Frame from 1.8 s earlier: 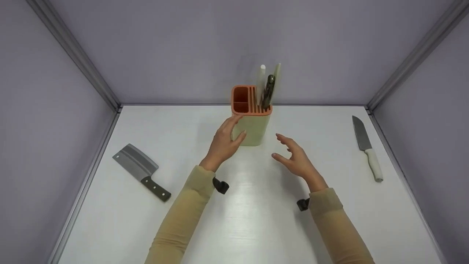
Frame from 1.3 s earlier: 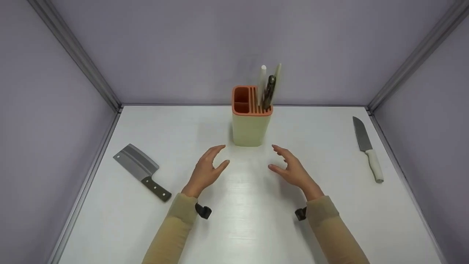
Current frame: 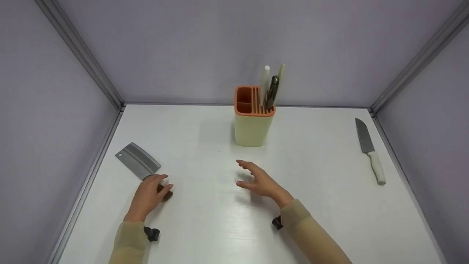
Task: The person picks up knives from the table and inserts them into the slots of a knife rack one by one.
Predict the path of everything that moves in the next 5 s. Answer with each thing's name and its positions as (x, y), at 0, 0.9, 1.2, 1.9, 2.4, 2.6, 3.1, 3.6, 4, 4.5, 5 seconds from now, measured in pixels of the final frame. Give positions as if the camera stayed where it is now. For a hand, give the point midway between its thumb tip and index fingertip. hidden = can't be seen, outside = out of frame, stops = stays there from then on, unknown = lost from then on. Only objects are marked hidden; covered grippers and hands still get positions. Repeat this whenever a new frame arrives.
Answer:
cleaver with dark brown handle: (144, 170) (144, 170) (144, 170) (157, 168) (170, 164) (179, 161) (197, 157) (210, 156) (218, 157) (226, 156) (234, 155)
left hand: (172, 180) (160, 185) (161, 185) (179, 179) (194, 169) (200, 166) (214, 160) (224, 159) (230, 157) (235, 153) (239, 151)
right hand: (238, 170) (228, 175) (226, 177) (225, 179) (224, 176) (223, 174) (223, 165) (226, 159) (231, 153) (234, 145) (237, 141)

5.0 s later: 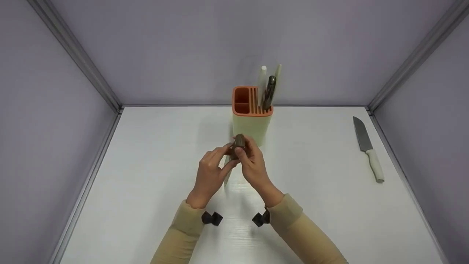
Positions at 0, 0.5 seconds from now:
cleaver with dark brown handle: (232, 155) (245, 156)
right hand: (235, 141) (246, 134)

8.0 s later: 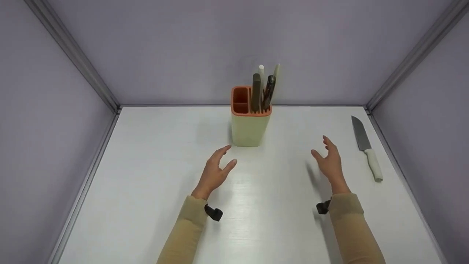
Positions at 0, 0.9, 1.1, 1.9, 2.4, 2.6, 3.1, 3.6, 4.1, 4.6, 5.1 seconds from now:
santoku knife with white handle: (366, 147) (366, 147) (366, 147) (350, 147) (346, 146) (346, 146) (343, 146) (328, 149) (313, 149) (295, 150) (283, 154)
right hand: (318, 142) (360, 158) (360, 160) (335, 159) (341, 153) (342, 152) (334, 158) (313, 156) (297, 153) (283, 152) (274, 152)

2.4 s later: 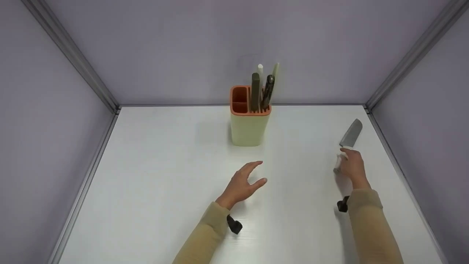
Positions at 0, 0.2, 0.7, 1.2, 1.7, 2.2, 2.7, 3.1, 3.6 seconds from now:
santoku knife with white handle: (346, 145) (346, 145) (343, 145) (327, 148) (312, 148) (294, 149) (282, 153) (273, 156) (262, 156)
left hand: (265, 169) (266, 170) (266, 171) (272, 168) (276, 161) (277, 154) (276, 148) (274, 145) (272, 144)
right hand: (341, 152) (341, 151) (333, 158) (313, 155) (296, 152) (282, 152) (273, 151) (269, 150) (264, 150)

